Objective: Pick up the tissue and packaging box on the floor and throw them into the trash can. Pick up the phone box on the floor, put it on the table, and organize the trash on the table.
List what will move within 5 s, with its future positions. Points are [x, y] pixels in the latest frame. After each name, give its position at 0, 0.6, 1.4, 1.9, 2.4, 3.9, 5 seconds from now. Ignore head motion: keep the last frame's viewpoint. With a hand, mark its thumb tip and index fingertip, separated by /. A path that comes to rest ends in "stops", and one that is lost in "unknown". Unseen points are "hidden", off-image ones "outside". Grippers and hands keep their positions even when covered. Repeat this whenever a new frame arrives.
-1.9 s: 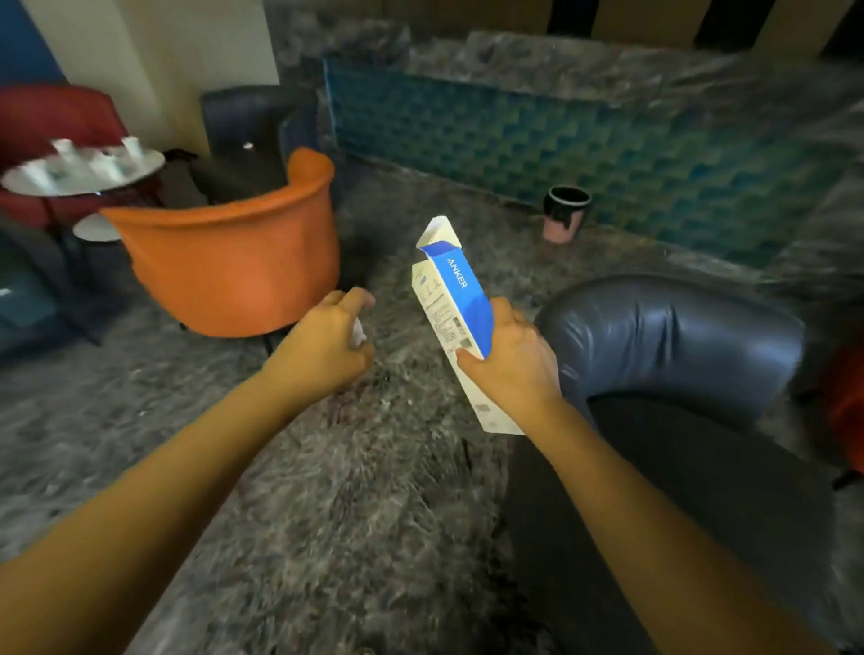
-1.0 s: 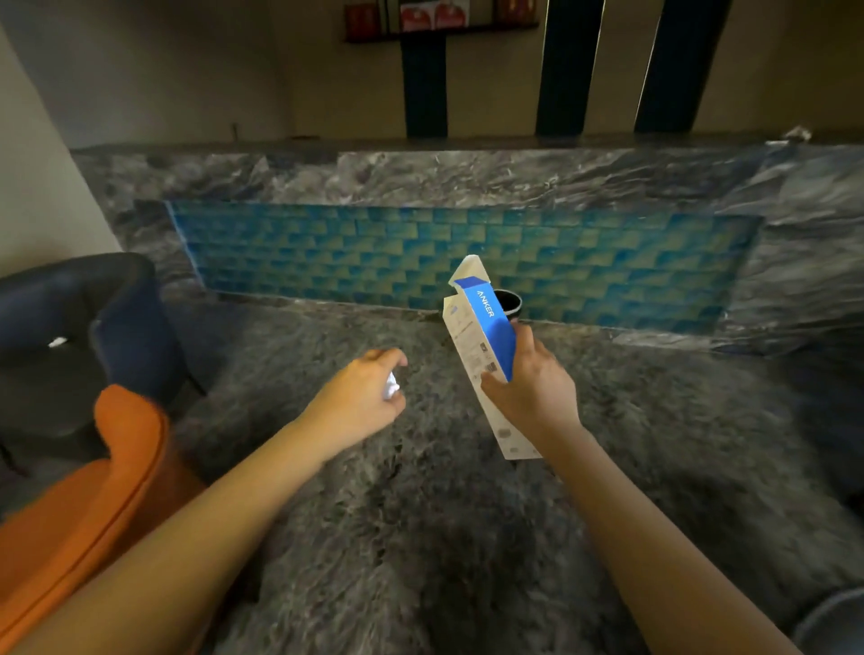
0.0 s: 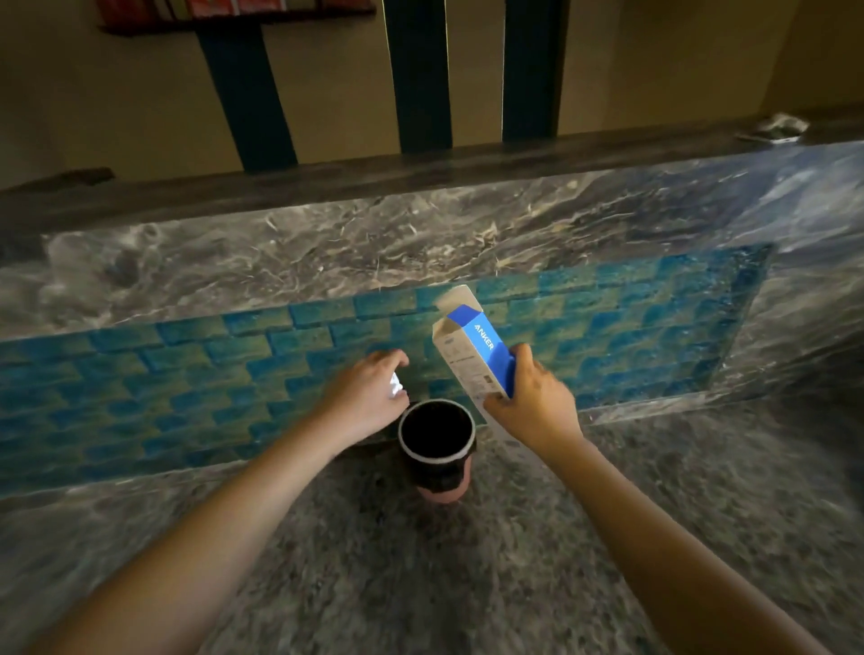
blue and white Anker box: [477, 358] [452, 352] [434, 426] [434, 426] hidden hidden hidden
small crumpled white tissue: [396, 385] [398, 345] [422, 423] [422, 423] hidden hidden hidden
left hand: [406, 386]/[407, 360] [400, 347]/[401, 344] [424, 397]/[422, 390] [473, 312]/[475, 304] [584, 216]/[602, 197] unknown
right hand: [487, 391]/[512, 368] [441, 348]/[455, 341] [435, 401]/[449, 392] [483, 311]/[496, 305] [616, 228]/[648, 220] unknown

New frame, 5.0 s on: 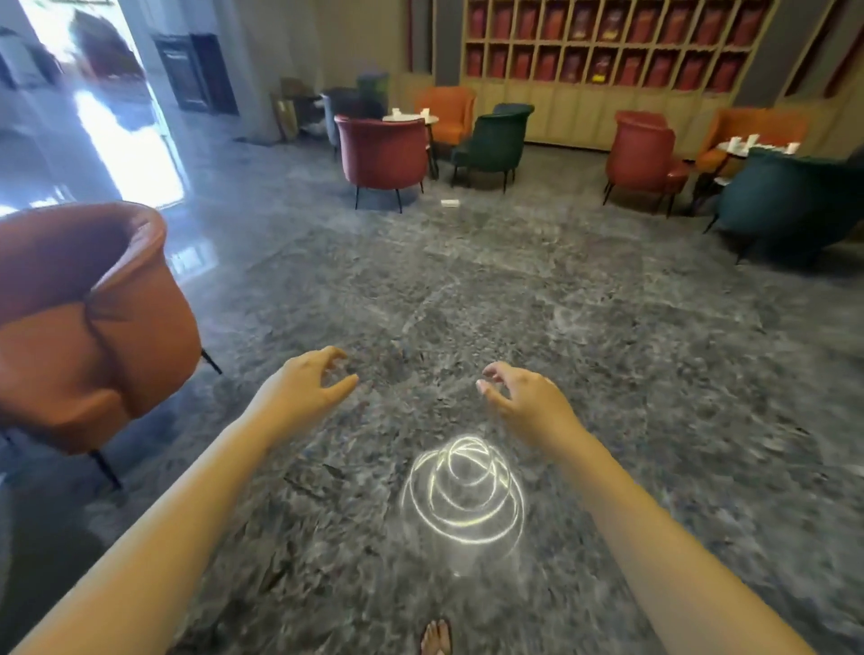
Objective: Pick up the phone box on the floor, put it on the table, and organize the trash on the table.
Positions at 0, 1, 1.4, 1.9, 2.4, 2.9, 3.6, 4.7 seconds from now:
white phone box: [450, 203] [450, 203] [450, 203] [450, 203] [450, 203] [450, 203] [450, 203] [452, 172]
left hand: [358, 375]/[347, 354] [429, 168]/[421, 165] [432, 134]/[427, 131] [441, 112]/[438, 110] [430, 101]/[427, 100] [441, 101]/[440, 99] [447, 141]/[446, 142] [448, 166]/[446, 168]
right hand: [476, 377]/[483, 372] [462, 162]/[463, 166] [457, 130]/[461, 134] [457, 109]/[460, 111] [450, 102]/[451, 104] [453, 105]/[456, 106] [455, 147]/[458, 147] [455, 174]/[455, 171]

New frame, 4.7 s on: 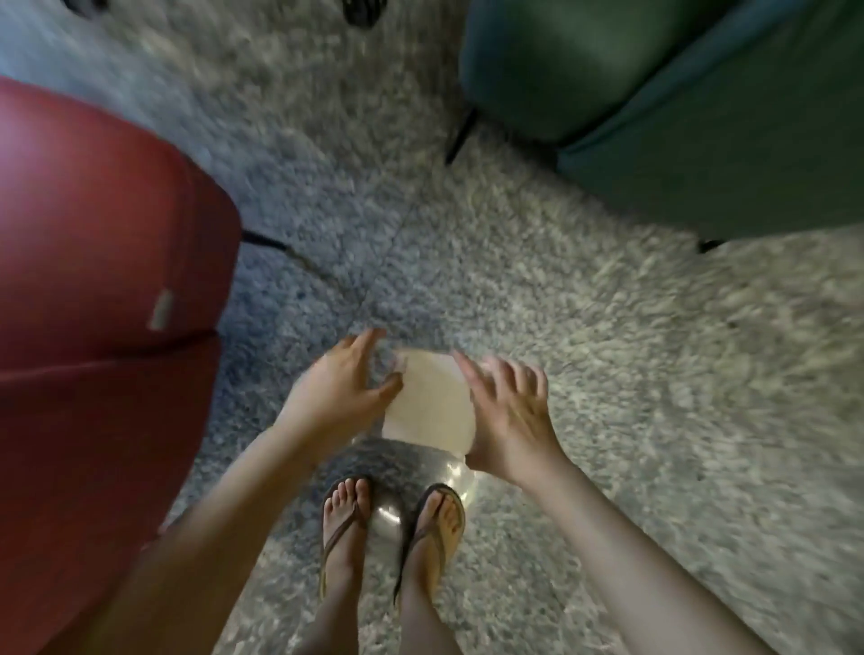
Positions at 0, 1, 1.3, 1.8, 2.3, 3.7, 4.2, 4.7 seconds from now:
white phone box: [432, 401] hidden hidden hidden outside outside stops

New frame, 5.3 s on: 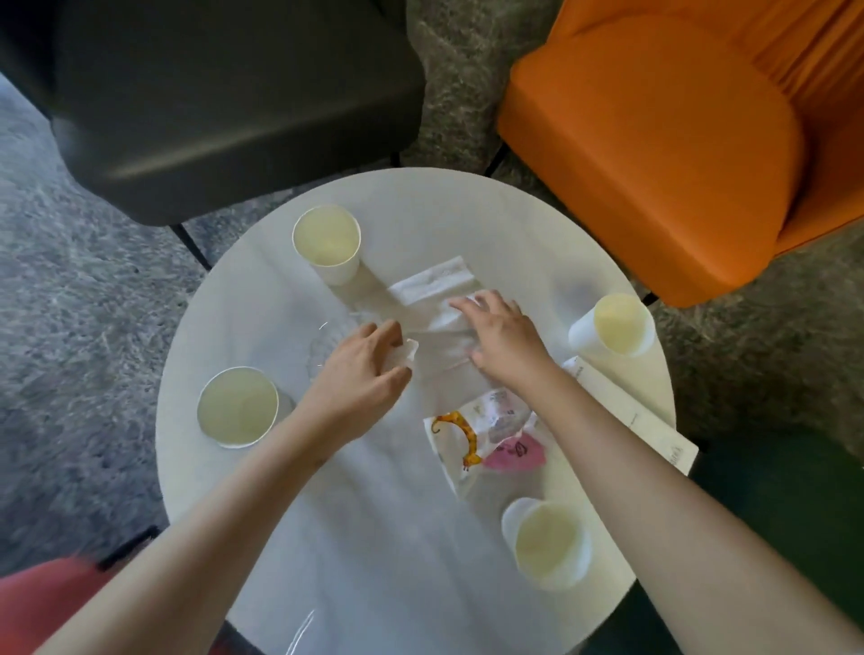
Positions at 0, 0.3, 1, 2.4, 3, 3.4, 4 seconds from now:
folded white tissue: [439, 300] [433, 325] [436, 350] [247, 398] [247, 391] [260, 377] [260, 377]
white paper cup: [240, 406] [240, 406] [240, 406] [245, 417] [246, 405] [263, 384] [263, 384]
left hand: [402, 367]/[396, 356] [384, 354]/[382, 348] [416, 361]/[415, 364] [270, 427]/[221, 359] [255, 426]/[243, 356] [306, 420]/[234, 311] [485, 470]/[462, 384]
right hand: [472, 342]/[452, 298] [459, 338]/[451, 338] [425, 376]/[421, 333] [225, 412]/[238, 409] [221, 429]/[249, 428] [383, 401]/[380, 367] [479, 457]/[469, 386]

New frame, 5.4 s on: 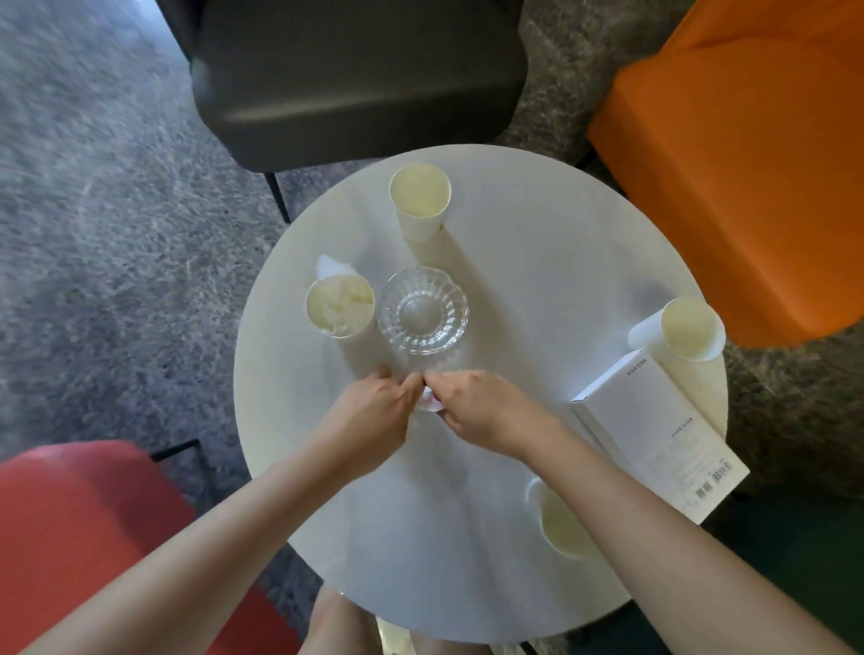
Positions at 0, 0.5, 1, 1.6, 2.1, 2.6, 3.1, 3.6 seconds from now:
folded white tissue: [340, 301] [340, 301] [340, 301] [371, 293] [572, 474] [553, 464] [531, 314] [563, 266]
white paper cup: [342, 308] [342, 308] [342, 308] [369, 296] [567, 475] [549, 463] [527, 318] [559, 271]
white paper cup: [563, 519] [563, 519] [563, 519] [546, 518] [558, 502] [540, 477] [515, 334] [543, 301]
white paper cup: [420, 200] [420, 200] [420, 200] [420, 200] [420, 200] [420, 200] [420, 200] [473, 243]
white, pink and orange snack wrapper: [428, 398] [372, 410] [365, 403] [382, 402] stops
left hand: [396, 402]/[412, 393] [364, 424]/[351, 367] [314, 352]/[302, 275] [389, 326]/[380, 250] [574, 532]/[615, 442] [539, 494]/[589, 426] [461, 264]/[483, 180] [463, 275]/[495, 203]
right hand: [434, 397]/[429, 385] [381, 441]/[376, 378] [374, 395]/[409, 360] [505, 500]/[563, 468] [502, 495]/[610, 467] [500, 451]/[593, 424] [495, 332]/[567, 302] [520, 276]/[605, 260]

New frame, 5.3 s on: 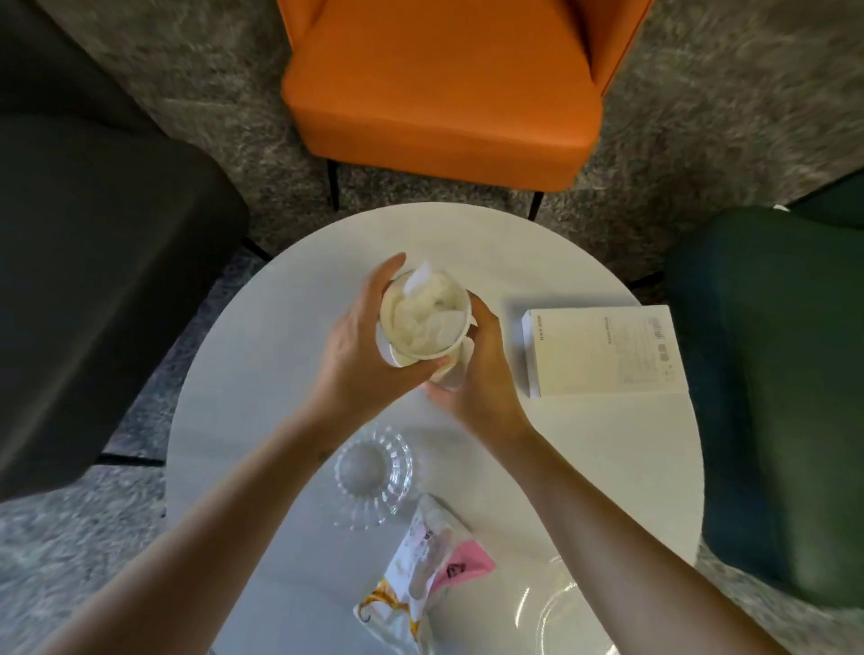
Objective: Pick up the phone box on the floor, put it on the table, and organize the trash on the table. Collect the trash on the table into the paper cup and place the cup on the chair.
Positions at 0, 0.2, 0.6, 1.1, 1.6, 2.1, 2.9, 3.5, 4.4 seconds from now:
white phone box: [603, 351] [603, 351] [603, 351] [603, 351] [603, 351] [603, 351] [603, 351] [603, 351] [646, 350]
folded white tissue: hidden [426, 342] [420, 353] [400, 403] [491, 435] [505, 442] [574, 487] [555, 475] [550, 317]
white paper cup: hidden [426, 347] [419, 359] [400, 409] [490, 441] [505, 448] [575, 494] [554, 481] [549, 323]
white, pink and orange snack wrapper: [423, 573] [423, 573] [423, 573] [425, 589] [562, 516] [585, 495] [600, 403] [565, 399] [586, 235]

